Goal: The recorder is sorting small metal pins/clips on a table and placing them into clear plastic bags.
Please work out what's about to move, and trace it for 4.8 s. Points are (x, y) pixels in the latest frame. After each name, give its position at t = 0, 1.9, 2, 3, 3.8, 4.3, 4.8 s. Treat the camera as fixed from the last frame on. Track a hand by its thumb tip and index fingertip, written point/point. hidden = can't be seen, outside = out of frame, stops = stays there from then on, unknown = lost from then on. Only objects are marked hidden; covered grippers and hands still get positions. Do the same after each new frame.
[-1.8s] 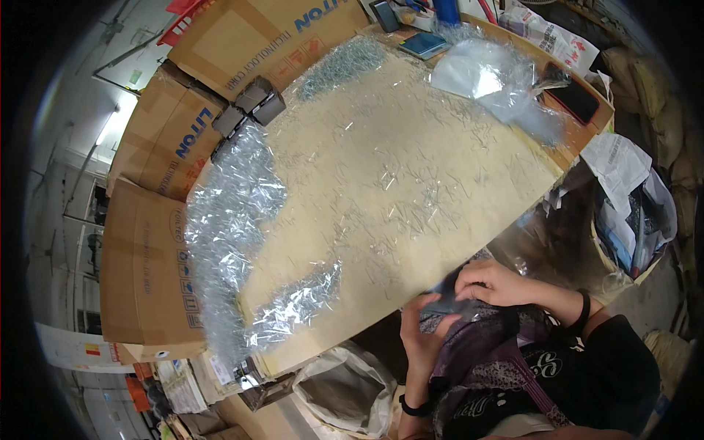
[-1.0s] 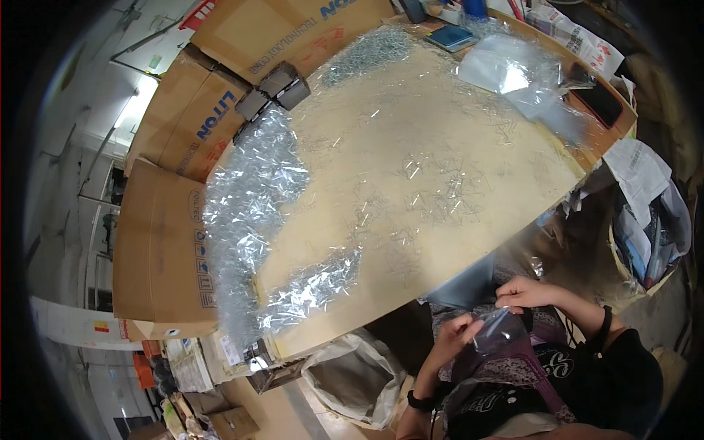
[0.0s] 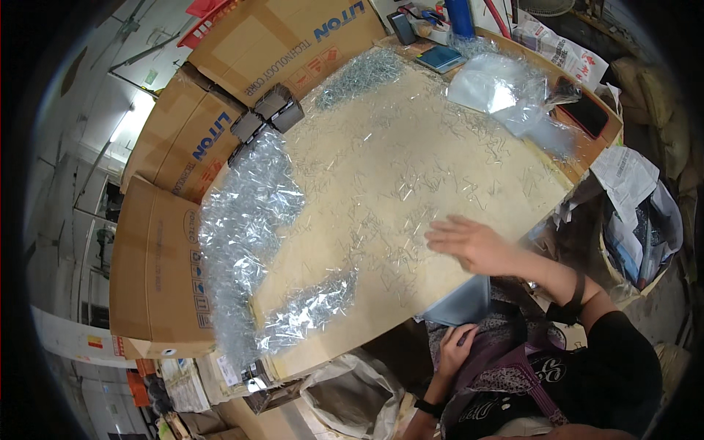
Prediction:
bunch of metal pins: (424, 225) (414, 258) (415, 259) (430, 244) (429, 219) (432, 195) (441, 193)
right hand: (457, 251)/(434, 243) (415, 274)/(400, 255) (421, 268)/(407, 252) (483, 223)/(466, 215) (441, 258)/(418, 255) (465, 243)/(439, 238) (494, 220)/(476, 208)

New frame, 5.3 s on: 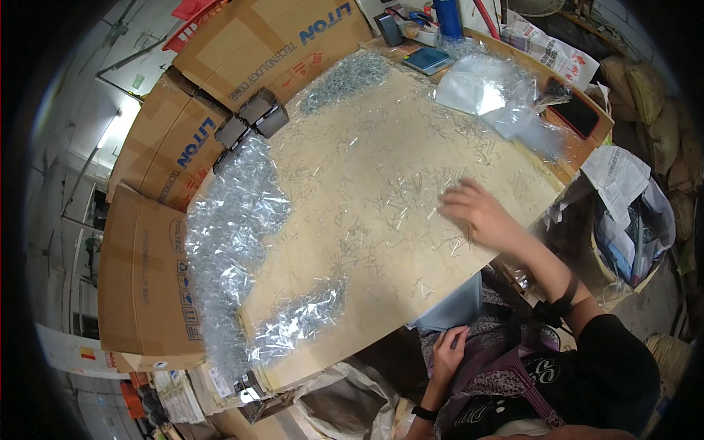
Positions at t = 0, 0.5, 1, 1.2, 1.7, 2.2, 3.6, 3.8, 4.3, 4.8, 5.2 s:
bunch of metal pins: (427, 200) (434, 202) (433, 208) (436, 211) (414, 209) (443, 208) (444, 241) (443, 250) (431, 264) (427, 270) (413, 286)
right hand: (463, 220)/(445, 210) (492, 226)/(474, 212) (493, 244)/(469, 227) (484, 240)/(463, 227) (423, 219)/(400, 213) (446, 234)/(434, 218) (462, 224)/(436, 221) (462, 197)/(439, 177) (415, 258)/(406, 222) (434, 290)/(415, 256) (402, 306)/(387, 268)

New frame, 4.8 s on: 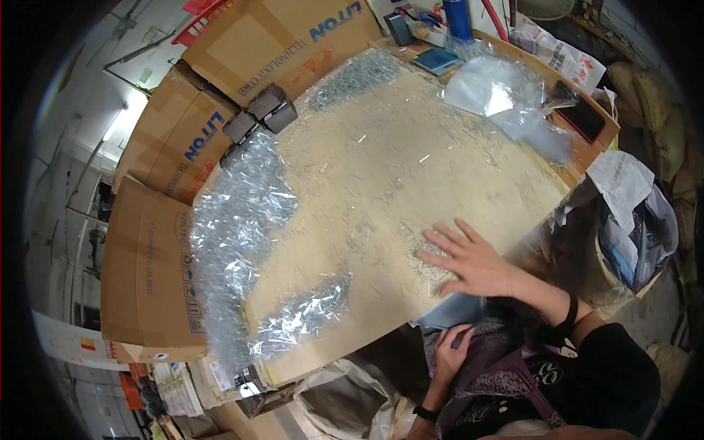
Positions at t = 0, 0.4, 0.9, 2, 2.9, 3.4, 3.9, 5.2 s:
small clear plastic bag: (476, 335) (478, 338) (481, 346) (482, 341) (485, 343) (435, 293) (409, 272) (337, 291)
bunch of metal pins: (435, 267) (420, 283) (441, 300) (465, 309) hidden hidden hidden hidden
left hand: (470, 331)/(468, 326) (471, 333)/(469, 327) (476, 342)/(474, 336) (474, 338)/(473, 332) (481, 349)/(481, 344) (443, 301)/(429, 276) (424, 277)/(389, 250) (349, 291)/(322, 290)
right hand: (441, 288)/(423, 253) (408, 303)/(395, 264) (434, 326)/(419, 289) (492, 312)/(468, 315) (495, 338)/(483, 337) (459, 295)/(436, 300) (422, 277)/(400, 256) (438, 215)/(420, 202)

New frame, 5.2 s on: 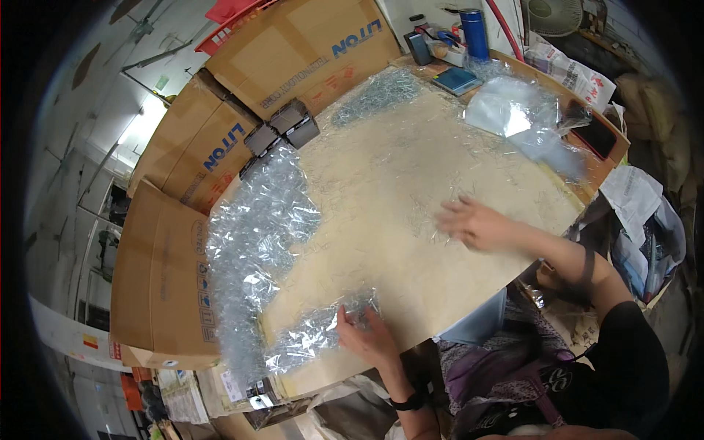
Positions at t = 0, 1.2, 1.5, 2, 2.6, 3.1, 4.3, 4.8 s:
small clear plastic bag: hidden (559, 157) (516, 252) (485, 339) (500, 357) (489, 350) (492, 354) (493, 363)
bunch of metal pins: (435, 223) (444, 234) (444, 234) (444, 234) (444, 234) (444, 234) (458, 284) (463, 301)
left hand: (367, 310)/(341, 308) (454, 272)/(442, 254) (464, 301)/(449, 280) (468, 337)/(465, 334) (483, 350)/(483, 349) (479, 357)/(476, 353) (484, 351)/(482, 347) (487, 359)/(485, 354)
right hand: (454, 235)/(437, 223) (545, 171)/(543, 167) (520, 253)/(515, 248) (487, 322)/(487, 320) (498, 341)/(497, 343) (500, 344)/(502, 335) (462, 302)/(449, 274) (461, 345)/(446, 311)

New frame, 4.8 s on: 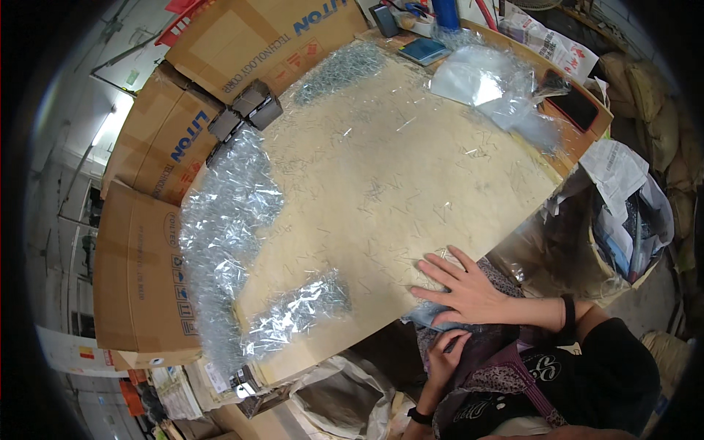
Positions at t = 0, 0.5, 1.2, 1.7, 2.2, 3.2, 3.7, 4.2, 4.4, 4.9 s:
small clear plastic bag: (472, 341) (474, 339) (480, 327) (478, 327) (478, 333) (476, 327) (470, 327) (407, 285) (362, 293) (347, 290)
left hand: (465, 337)/(463, 331) (466, 336)/(465, 331) (467, 337)/(467, 332) (464, 334)/(462, 331) (469, 336)/(467, 331) (468, 333)/(466, 330) (471, 338)/(463, 322) (416, 285)/(403, 269) (374, 288)/(360, 279) (356, 288)/(335, 286)
right hand: (435, 323)/(417, 289) (442, 294)/(425, 284) (486, 297)/(482, 292) (462, 247)/(434, 237) (485, 329)/(478, 320) (483, 322)/(474, 310) (485, 326)/(480, 324) (444, 249)/(431, 236) (401, 256)/(381, 239) (301, 269)/(284, 257)

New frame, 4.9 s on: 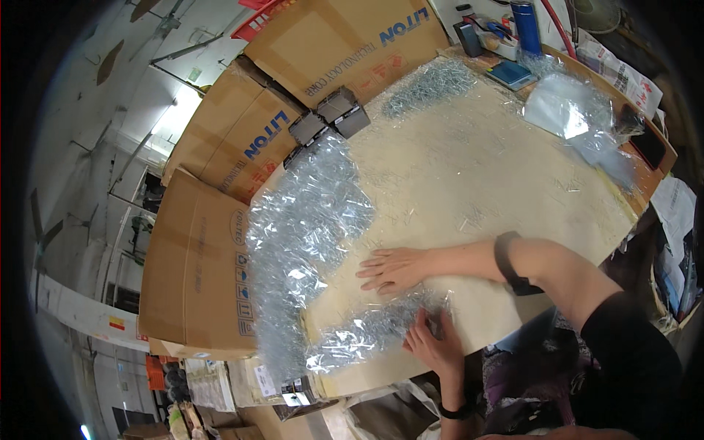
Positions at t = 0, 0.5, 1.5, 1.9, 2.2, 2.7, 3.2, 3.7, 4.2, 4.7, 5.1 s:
small clear plastic bag: hidden hidden (614, 162) (571, 292) (542, 353) (544, 363) (531, 355) (535, 362) (536, 359) (538, 360) (544, 367)
bunch of metal pins: hidden (400, 182) (501, 210) (501, 210) (501, 210) (501, 210) (501, 210) (501, 210) (514, 269) (507, 294) (524, 325)
left hand: (441, 313)/(420, 309) (448, 317)/(423, 313) (434, 327)/(410, 325) (539, 337)/(522, 316) (522, 344)/(522, 341) (527, 353)/(525, 349) (519, 364)/(514, 361) (530, 359)/(530, 353) (526, 357)/(526, 352) (529, 358)/(528, 354) (535, 367)/(532, 362)
right hand: (381, 287)/(364, 273) (384, 193)/(374, 180) (607, 178)/(605, 168) (575, 284)/(570, 283) (548, 336)/(547, 332) (542, 348)/(546, 345) (539, 352)/(543, 342) (515, 271)/(519, 243) (520, 256)/(503, 240) (501, 312)/(491, 278) (515, 350)/(507, 311)

